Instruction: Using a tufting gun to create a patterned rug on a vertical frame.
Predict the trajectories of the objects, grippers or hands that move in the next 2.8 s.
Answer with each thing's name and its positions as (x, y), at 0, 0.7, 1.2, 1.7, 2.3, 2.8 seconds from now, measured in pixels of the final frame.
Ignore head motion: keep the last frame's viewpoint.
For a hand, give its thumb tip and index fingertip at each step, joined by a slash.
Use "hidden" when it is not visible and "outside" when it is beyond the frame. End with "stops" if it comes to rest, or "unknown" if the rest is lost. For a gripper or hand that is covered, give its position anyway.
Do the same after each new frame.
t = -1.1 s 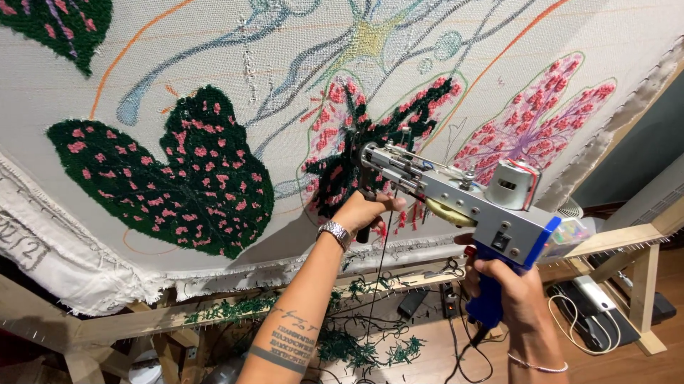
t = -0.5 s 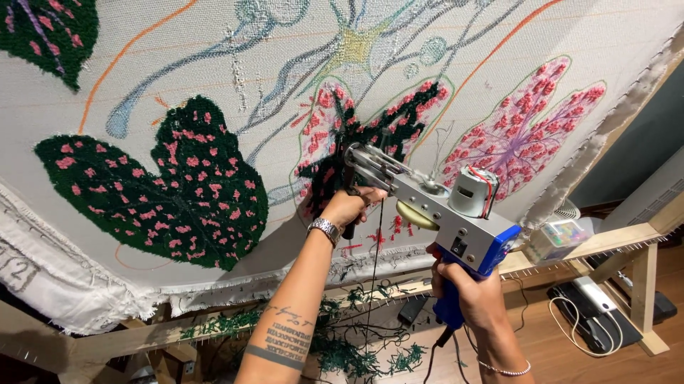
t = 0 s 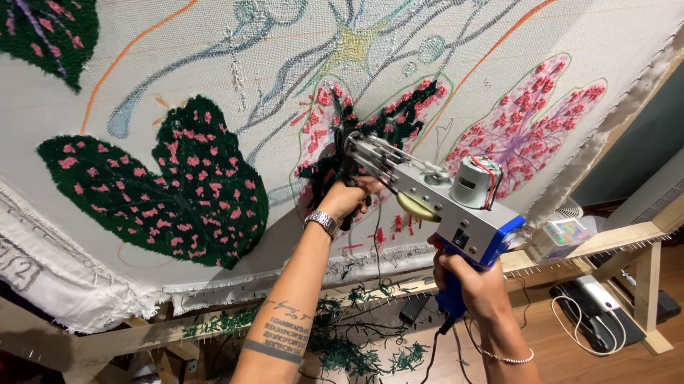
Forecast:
blue and silver tufting gun: (447, 211) (515, 230) (496, 226) (480, 217) (435, 220) (437, 220)
left hand: (374, 187)/(379, 183) (420, 214)/(426, 218) (405, 232)/(411, 232) (402, 220)/(403, 223) (378, 194)/(375, 199) (377, 193)/(381, 191)
right hand: (446, 259)/(439, 242) (531, 292)/(514, 271) (511, 286)/(498, 272) (490, 276)/(471, 252) (430, 272)/(426, 256) (437, 271)/(433, 252)

